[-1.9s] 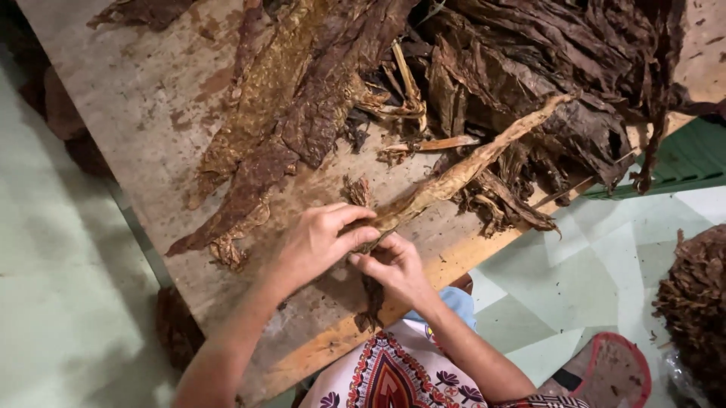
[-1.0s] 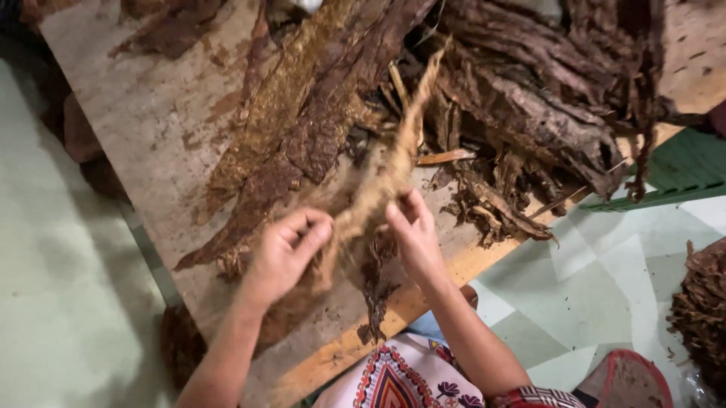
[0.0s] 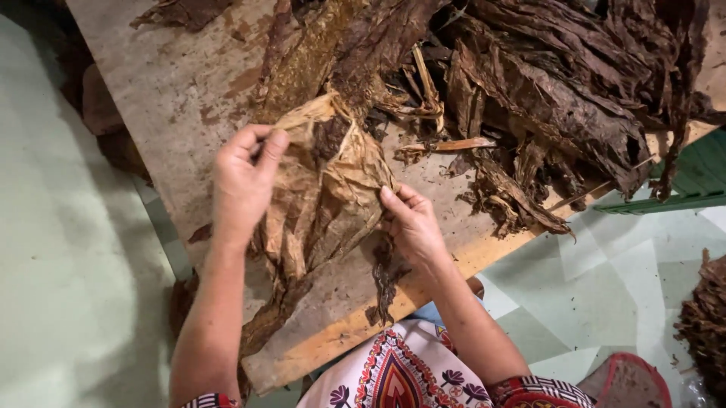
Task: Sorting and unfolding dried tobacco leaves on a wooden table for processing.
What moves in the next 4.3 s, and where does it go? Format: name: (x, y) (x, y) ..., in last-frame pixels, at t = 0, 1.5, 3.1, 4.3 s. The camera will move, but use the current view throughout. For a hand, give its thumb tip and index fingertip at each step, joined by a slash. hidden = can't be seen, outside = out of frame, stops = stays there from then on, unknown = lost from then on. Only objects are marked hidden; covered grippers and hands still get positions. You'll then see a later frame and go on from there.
light tan tobacco leaf: (323, 187) (301, 152) (388, 179) (341, 192)
left hand: (287, 135)/(288, 138) (247, 157)/(248, 167) unknown
right hand: (386, 191)/(380, 189) (343, 151)/(341, 167) (423, 262)/(433, 275) (283, 133)/(289, 126)

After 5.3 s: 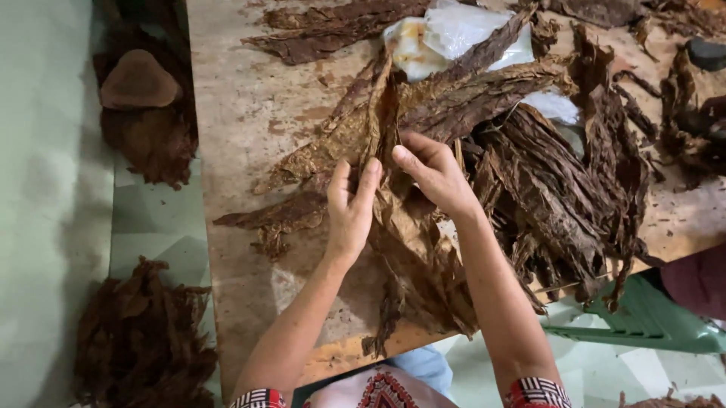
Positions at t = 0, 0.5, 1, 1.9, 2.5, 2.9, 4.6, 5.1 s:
light tan tobacco leaf: (408, 227) (413, 219) (394, 215) (415, 179) (346, 185) (359, 182) (455, 108) (437, 86)
left hand: (366, 162)/(370, 163) (354, 173)/(355, 181) (359, 129)/(364, 137) (405, 206)/(403, 200) (305, 152)/(296, 157) (322, 163)/(323, 151) (276, 87)/(267, 41) (311, 63)/(295, 95)
right hand: (391, 149)/(387, 137) (447, 141)/(439, 161) (407, 172)/(405, 189) (433, 119)/(435, 124) (467, 150)/(454, 170) (377, 157)/(371, 157) unknown

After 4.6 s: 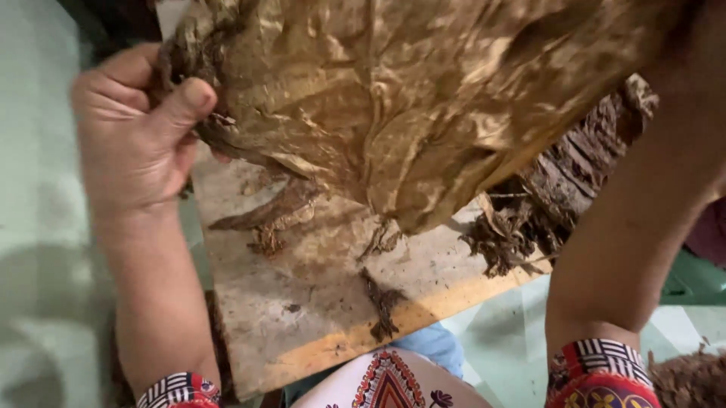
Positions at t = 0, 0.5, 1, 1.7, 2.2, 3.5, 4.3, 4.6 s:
light tan tobacco leaf: (408, 91) (398, 67) (369, 85) (344, 124) (356, 149) (332, 210) (310, 229) (330, 265)
left hand: (212, 95)/(200, 48) (257, 62)/(243, 98) (253, 54)/(247, 66) (370, 176)/(368, 192) (338, 209)/(329, 201) (326, 223)/(322, 179) (295, 288)/(308, 293) (351, 356)/(355, 344)

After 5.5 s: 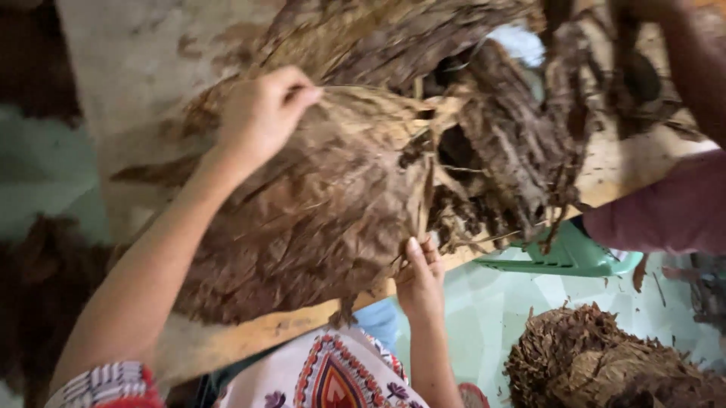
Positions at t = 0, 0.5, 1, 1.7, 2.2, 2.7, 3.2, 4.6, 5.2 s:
light tan tobacco leaf: (312, 210) (493, 203) (602, 145) (531, 214) stops
dark brown tobacco leaf: (397, 48) (397, 48) (397, 48) (351, 84) (386, 56) (364, 157) (343, 153) (325, 175) (301, 204)
left hand: (319, 91)/(313, 99) (482, 65)/(488, 53) (550, 69)/(549, 45) (266, 144)/(261, 124) (262, 124)/(261, 122) (213, 266)/(229, 256) (171, 259)/(171, 241) (290, 231)/(284, 194) (244, 224)/(246, 221)
right hand: (412, 242)/(417, 246) (652, 210)/(646, 187) (697, 83)/(697, 73) (497, 169)/(505, 148) (379, 210)/(369, 196) (382, 146)/(373, 148) (404, 146)/(406, 140) (308, 205)/(314, 207) (302, 224)/(303, 228)

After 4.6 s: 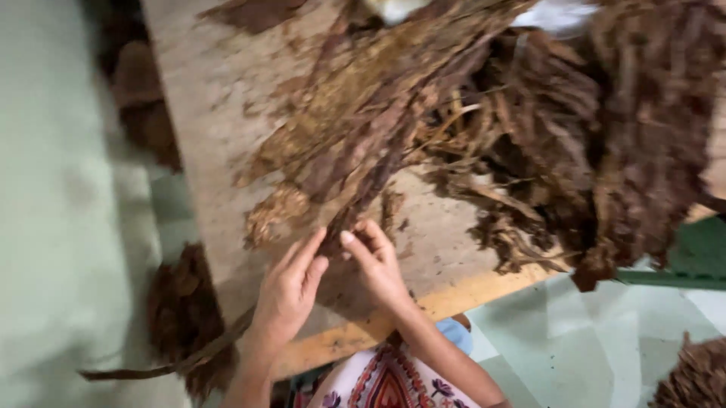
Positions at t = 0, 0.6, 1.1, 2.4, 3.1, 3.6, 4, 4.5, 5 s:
dark brown tobacco leaf: (352, 210) (337, 238) (354, 233) (295, 211) (304, 178) (291, 194) (303, 200) (321, 177) (323, 186)
left hand: (325, 264)/(322, 229) (286, 259)/(288, 256) (312, 257)/(303, 247) (186, 182)/(182, 182) (251, 181)/(262, 186) (218, 175)/(223, 178) (228, 183)/(224, 191) (212, 151)/(228, 164) (280, 217)/(283, 219)
right hand: (344, 236)/(351, 238) (343, 254)/(346, 257) (342, 262)/(349, 257) (358, 250)/(362, 244) (289, 219)/(300, 204) (333, 195)/(330, 201) (359, 184)/(361, 195) (410, 189)/(360, 180) (325, 231)/(332, 220)

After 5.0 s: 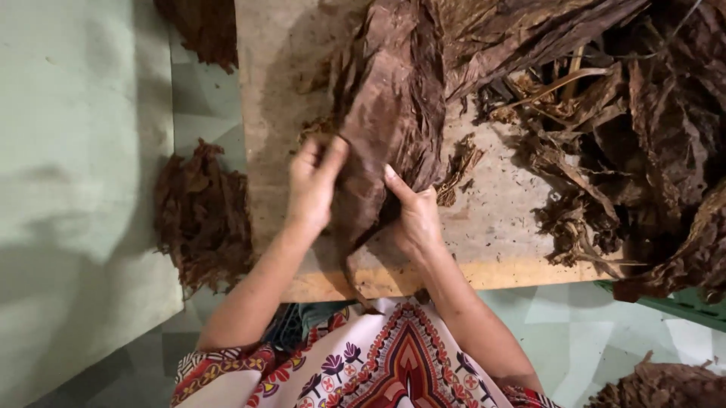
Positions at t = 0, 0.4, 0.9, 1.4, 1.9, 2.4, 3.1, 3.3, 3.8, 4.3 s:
dark brown tobacco leaf: (386, 119) (363, 139) (349, 130) (347, 30) (394, 119) (386, 139) (364, 179) (356, 179) (335, 181) (65, 93)
left hand: (340, 141)/(342, 145) (258, 119)/(264, 134) (220, 95)/(228, 105) outside (307, 113)/(298, 103) (347, 189)/(339, 165) (279, 181)/(279, 218) (251, 186)/(269, 214) (215, 188)/(238, 206) outside
right hand: (384, 170)/(392, 160) (424, 175)/(421, 166) (439, 187)/(436, 187) (488, 132)/(469, 99) (426, 192)/(421, 168) (402, 207)/(400, 186) (411, 236)/(391, 217) (421, 243)/(392, 226) (415, 261)/(410, 269) (431, 238)/(418, 237)

